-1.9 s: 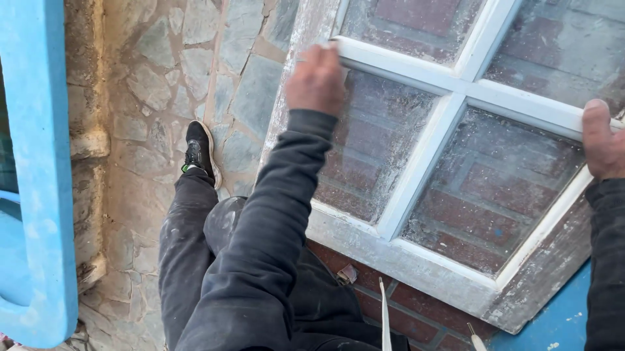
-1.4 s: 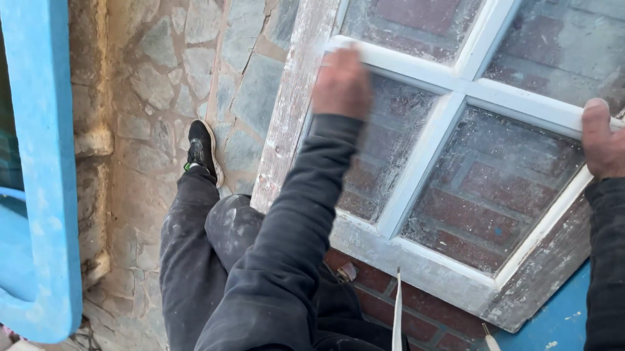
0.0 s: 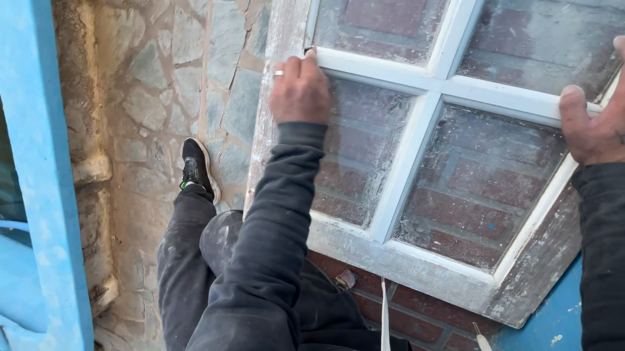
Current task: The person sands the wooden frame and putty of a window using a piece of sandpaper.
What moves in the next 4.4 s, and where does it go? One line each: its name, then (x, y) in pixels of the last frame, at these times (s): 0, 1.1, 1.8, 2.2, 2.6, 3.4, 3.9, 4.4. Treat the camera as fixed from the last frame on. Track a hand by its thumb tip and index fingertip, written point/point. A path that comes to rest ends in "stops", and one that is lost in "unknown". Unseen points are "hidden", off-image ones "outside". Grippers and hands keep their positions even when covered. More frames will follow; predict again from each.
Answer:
small folded piece of sandpaper: (310, 50) (387, 56) (432, 67) (448, 79) (455, 80) (429, 77) (430, 77) (497, 93)
white wooden window frame with glass panes: hidden (446, 83) (446, 81) (445, 88) (444, 92) (440, 89) (438, 87) (433, 87)
left hand: (341, 66)/(340, 50) (389, 78)/(395, 58) (406, 81)/(421, 64) (415, 86)/(443, 72) (405, 117)/(448, 75) (391, 124)/(437, 79) (401, 130)/(446, 77) (440, 142)/(492, 88)

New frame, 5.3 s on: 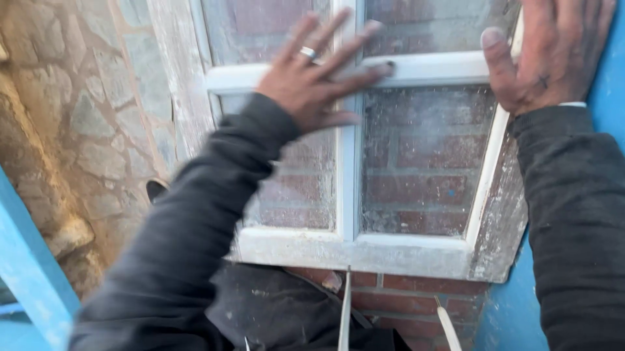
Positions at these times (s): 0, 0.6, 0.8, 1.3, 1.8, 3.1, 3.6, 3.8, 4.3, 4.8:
small folded piece of sandpaper: (389, 66) (422, 43) (422, 43) (400, 38) (341, 112) (333, 72) (323, 85) (327, 72) (320, 73) (314, 82)
left hand: (353, 128)/(378, 65) (305, 126)/(325, 78) (333, 88)/(345, 56) (389, 38)/(392, 27) (339, 114)/(341, 111) (322, 95)/(337, 74) (316, 102)/(329, 73) (316, 99)/(329, 69) (314, 109)/(317, 70) (341, 114)/(318, 73)
right hand: (494, 53)/(523, 4) (493, 59)/(522, 8) (494, 48)/outside (484, 43)/outside (487, 50)/(522, 2) (484, 50)/(521, 2) (484, 52)/(521, 3) (485, 50)/(522, 3) (488, 52)/(520, 3) (489, 54)/(522, 6)

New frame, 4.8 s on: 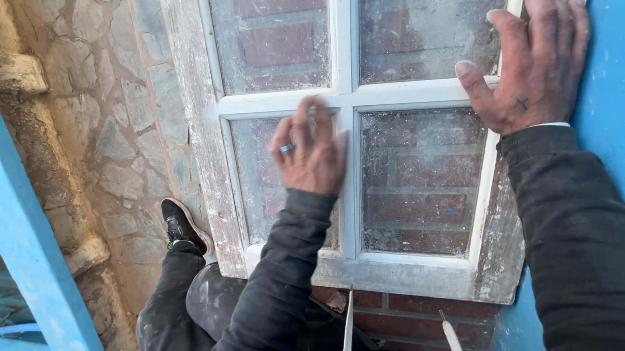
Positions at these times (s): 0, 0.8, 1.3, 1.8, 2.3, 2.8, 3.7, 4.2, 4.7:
small folded piece of sandpaper: (313, 105) (354, 91) (333, 96) (369, 91) (393, 94) (397, 97) hidden hidden hidden
left hand: (340, 134)/(317, 97) (365, 138)/(345, 94) (340, 142)/(336, 98) (352, 148)/(368, 98) (361, 149)/(390, 102) (351, 152)/(389, 109) (336, 150)/(365, 102) (337, 153)/(365, 103) (361, 159)/(391, 110)
right hand: (477, 77)/(506, 33) (479, 79)/(507, 32) (479, 77)/(505, 29) (478, 81)/(503, 31) (479, 81)/(502, 32) (474, 83)/(506, 34) (474, 84)/(503, 31) (476, 83)/(507, 35) (476, 87)/(505, 50)

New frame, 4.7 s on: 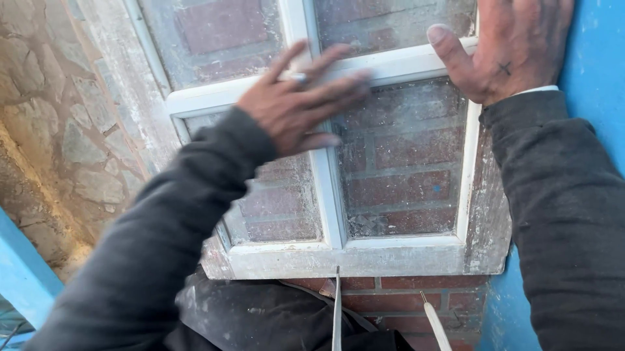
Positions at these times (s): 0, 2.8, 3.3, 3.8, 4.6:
left hand: (335, 145)/(362, 87) (359, 142)/(362, 68) (376, 135)/(364, 67) (420, 132)/(405, 60) (423, 130)/(401, 61)

